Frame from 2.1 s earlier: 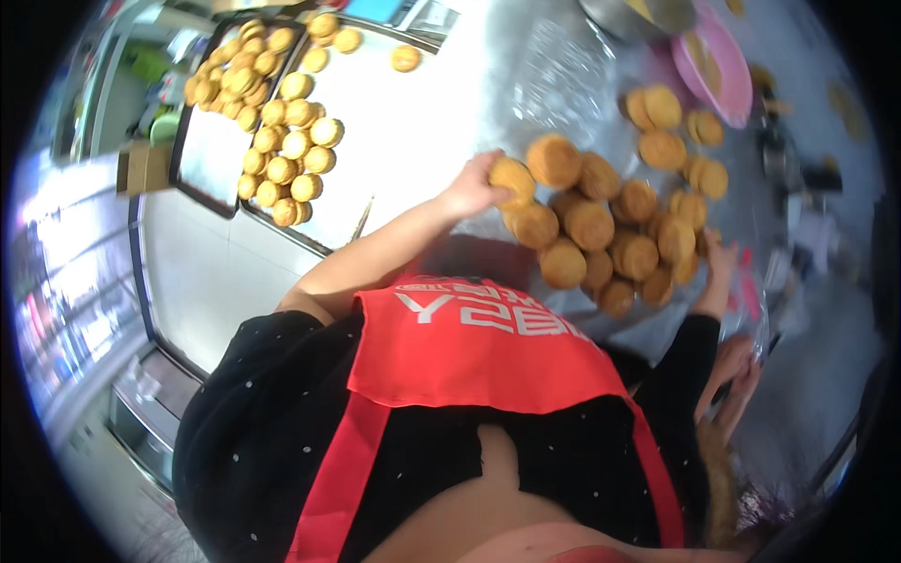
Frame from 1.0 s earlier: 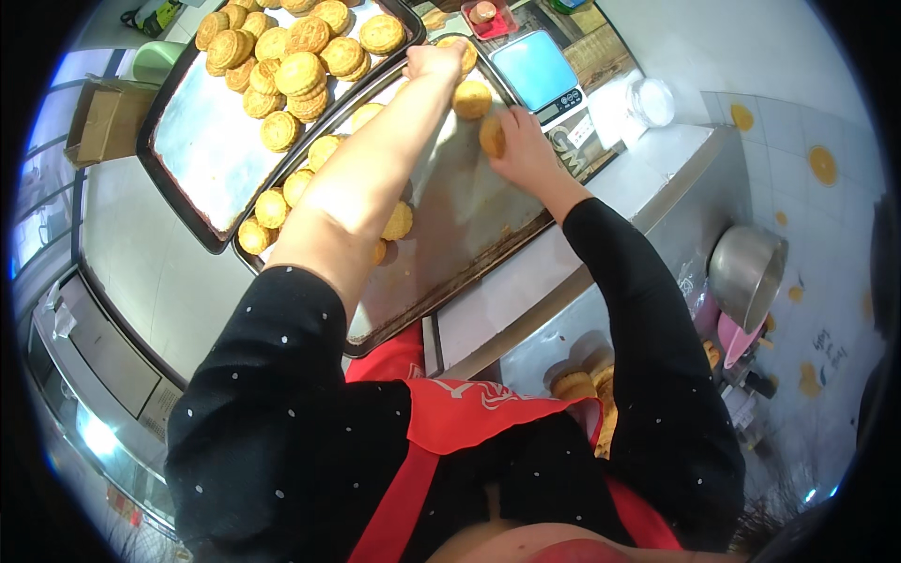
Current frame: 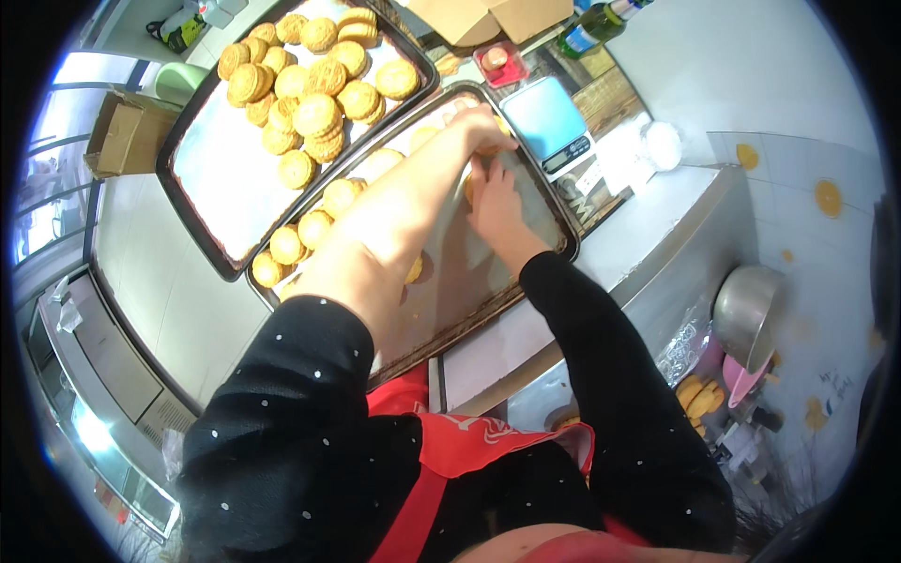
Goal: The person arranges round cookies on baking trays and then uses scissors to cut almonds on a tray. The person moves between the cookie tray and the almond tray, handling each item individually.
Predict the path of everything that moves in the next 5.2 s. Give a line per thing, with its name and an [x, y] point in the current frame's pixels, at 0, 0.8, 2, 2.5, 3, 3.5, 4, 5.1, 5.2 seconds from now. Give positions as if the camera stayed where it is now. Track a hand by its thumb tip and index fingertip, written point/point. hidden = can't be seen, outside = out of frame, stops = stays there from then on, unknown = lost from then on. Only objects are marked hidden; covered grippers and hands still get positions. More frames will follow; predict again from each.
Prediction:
small stack of round cookies: [472, 186] [547, 266] [682, 430] [681, 395] hidden hidden hidden hidden hidden
small stack of round cookies: [496, 134] [482, 165] [621, 476] [664, 417] [668, 455] hidden hidden hidden hidden
round golden cookie: [425, 138] [425, 138] [425, 138] [425, 138] [425, 138] [425, 138] [427, 143] [716, 397] [702, 398]
left hand: [510, 149]/[482, 119] [477, 183]/[494, 152] [614, 506]/[652, 458] [668, 432]/[669, 407] [662, 455]/[675, 438] [426, 402]/[434, 389] [329, 384]/[326, 375] [349, 396]/[347, 385] [349, 404]/[347, 393]
right hand: [473, 210]/[478, 166] [567, 306]/[586, 252] [679, 439]/[695, 442] [681, 408]/[702, 406] [718, 443]/[736, 445] [615, 288]/[627, 242] [437, 163]/[436, 115] [695, 393]/[741, 361] [690, 399]/[715, 380]

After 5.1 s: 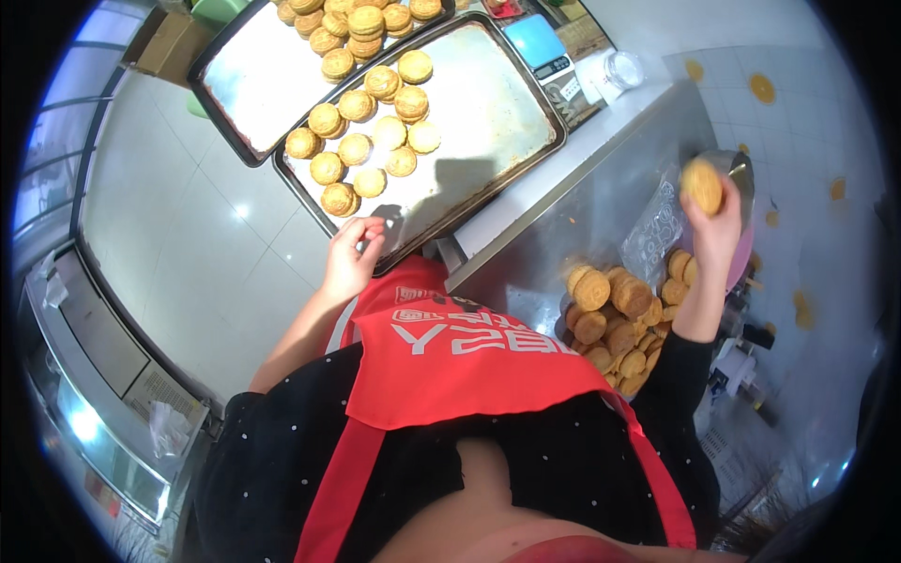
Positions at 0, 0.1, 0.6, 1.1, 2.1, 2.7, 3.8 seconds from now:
round golden cookie: [701, 184] [695, 241] [664, 275] hidden hidden hidden hidden
stack of round golden cookies: [414, 66] [414, 66] [414, 66] [414, 66] [427, 59] [565, 333] [556, 398]
left hand: [379, 238]/[379, 224] [375, 253]/[375, 239] [366, 300]/[366, 289] [334, 266]/[333, 255] [313, 280]/[312, 272] [355, 224]/[361, 200] [432, 490]/[459, 489]
right hand: [685, 191]/[714, 174] [684, 246]/[703, 237] [650, 281]/[668, 268] [459, 82]/[464, 47] [419, 71]/[429, 42] [524, 322]/[563, 303] [412, 439]/[398, 417]

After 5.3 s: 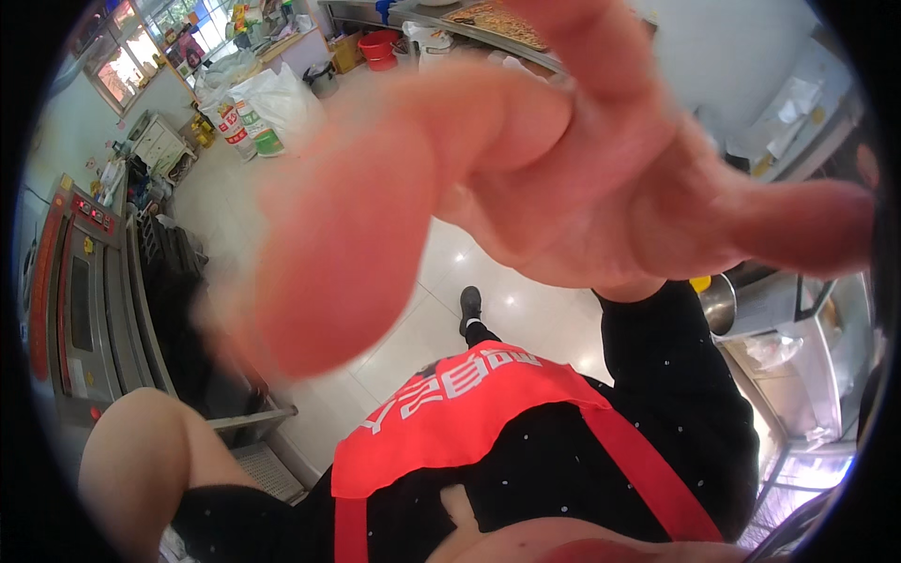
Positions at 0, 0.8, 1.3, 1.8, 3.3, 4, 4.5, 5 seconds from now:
oven door with red handle: [82, 303] [82, 303] [82, 303] [82, 303] [90, 287] [95, 298] [91, 297] [78, 279]
left hand: [146, 517]/[98, 484] [204, 79]/[209, 64] [153, 107]/[154, 96] [100, 148]/[97, 141] [93, 285]/[92, 284] [96, 285]/[95, 281] [90, 284]/[91, 282] [65, 290]/[59, 300]
right hand: [721, 237]/[356, 162] [281, 77]/[264, 90] [188, 48]/[165, 61] [160, 164]/[157, 167] [226, 201]/[231, 199] [225, 214]/[229, 212] [223, 206]/[226, 204] [212, 204]/[216, 206]

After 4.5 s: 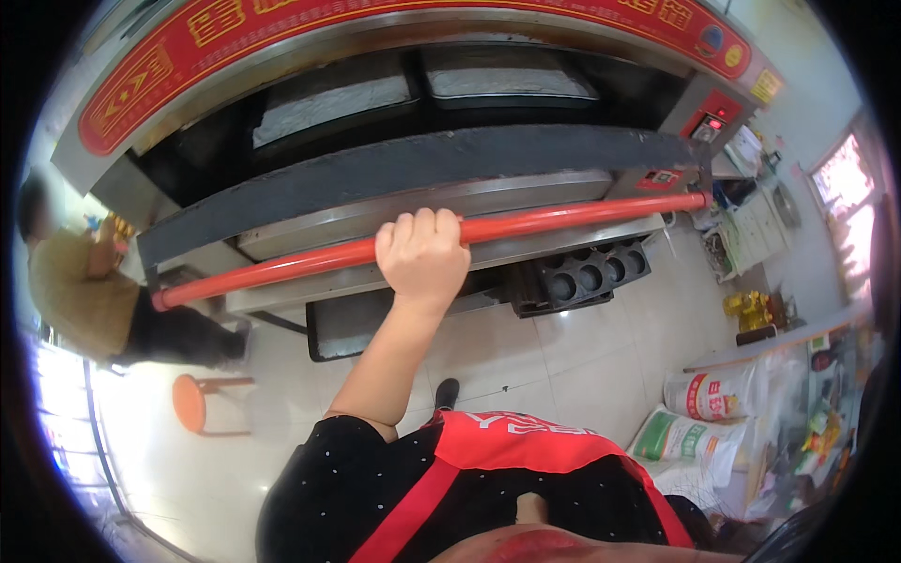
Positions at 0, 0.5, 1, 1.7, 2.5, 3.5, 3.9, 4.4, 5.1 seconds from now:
oven door with red handle: [422, 208] [530, 121] hidden hidden hidden hidden hidden hidden hidden
left hand: [450, 218]/[441, 233] [461, 81]/[432, 53] outside/[633, 555] outside outside outside unknown
right hand: [568, 433]/[571, 435] [561, 447]/[560, 444] outside/[608, 543] outside outside unknown

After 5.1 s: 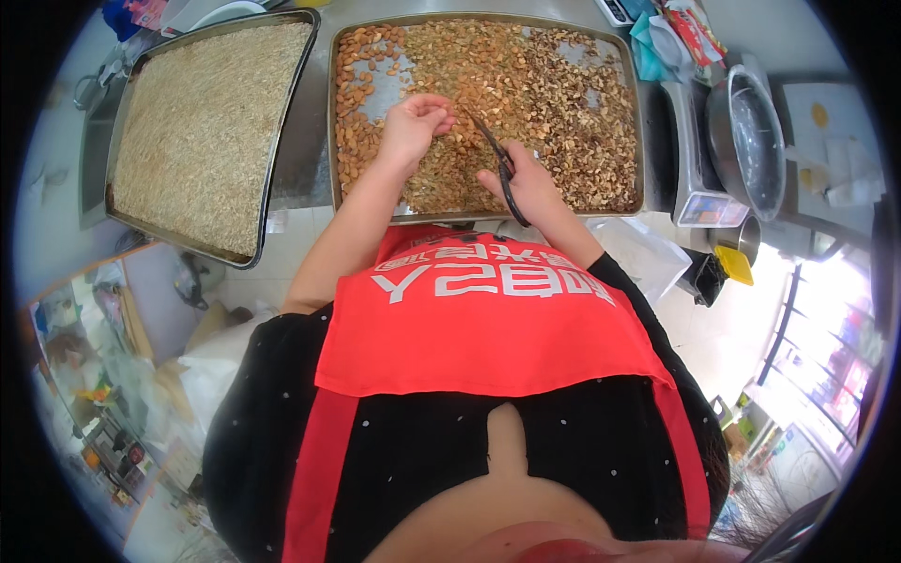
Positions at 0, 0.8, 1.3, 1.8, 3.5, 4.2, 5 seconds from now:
black-handled scissors: [501, 160] [493, 161] [482, 166] [470, 162] [455, 138] [502, 141] [518, 145]
handful of almonds: hidden hidden [364, 116] [456, 122] hidden hidden hidden
handful of almonds: hidden hidden hidden hidden [357, 60] [456, 98] [469, 115]
left hand: [441, 109]/[443, 106] [397, 124]/[392, 121] [371, 127]/[376, 124] [462, 124]/[462, 126] [362, 60]/[358, 53] [456, 101]/[456, 93] [454, 111]/[463, 107]
right hand: [480, 177]/[504, 162] [489, 169]/[503, 168] [477, 171]/[495, 167] [477, 174]/[491, 161] [490, 151]/[496, 152] [481, 163]/[497, 150] [493, 155]/[506, 157]

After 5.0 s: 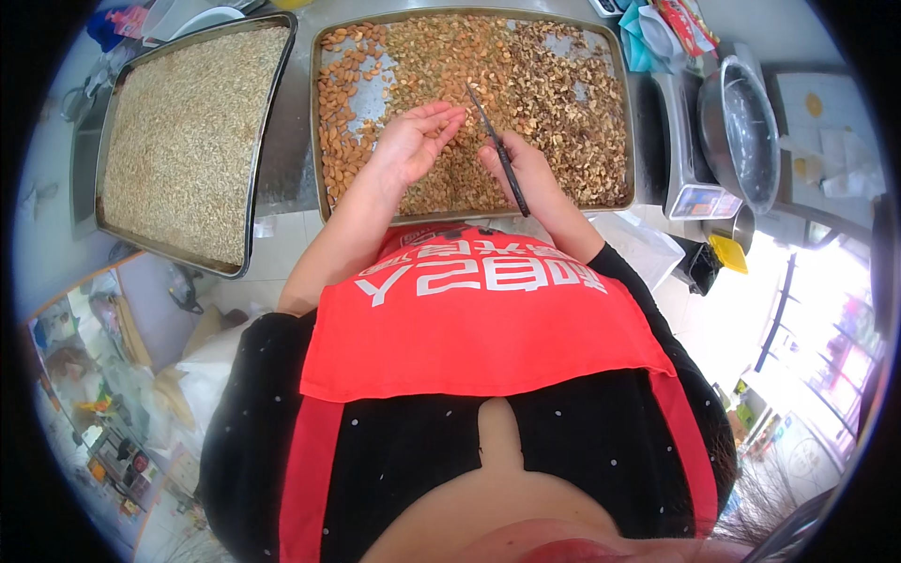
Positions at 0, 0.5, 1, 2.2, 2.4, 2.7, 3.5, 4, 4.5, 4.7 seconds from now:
black-handled scissors: [500, 148] [496, 155] [491, 159] [497, 160] [496, 161] [492, 165] [497, 157] [490, 169] stops
handful of almonds: [453, 113] [448, 106] [449, 115] [448, 118] [448, 111] [448, 117] [431, 123] [454, 128] [447, 129] [439, 124]
left hand: [437, 109]/[447, 105] [439, 107]/[446, 107] [448, 114]/[451, 115] [439, 118]/[448, 113] [443, 118]/[449, 114] [454, 125]/[447, 117] [436, 112]/[439, 110] [449, 122]/[455, 126] [449, 132]/[453, 139] [433, 129]/[436, 130]
right hand: [478, 154]/[492, 154] [471, 168]/[495, 161] [468, 168]/[491, 165] [475, 164]/[494, 166] [472, 176]/[496, 166] [468, 176]/[489, 169] [476, 161]/[490, 168] [467, 177]/[488, 170] [468, 178]/[483, 178] [469, 175]/[483, 176]

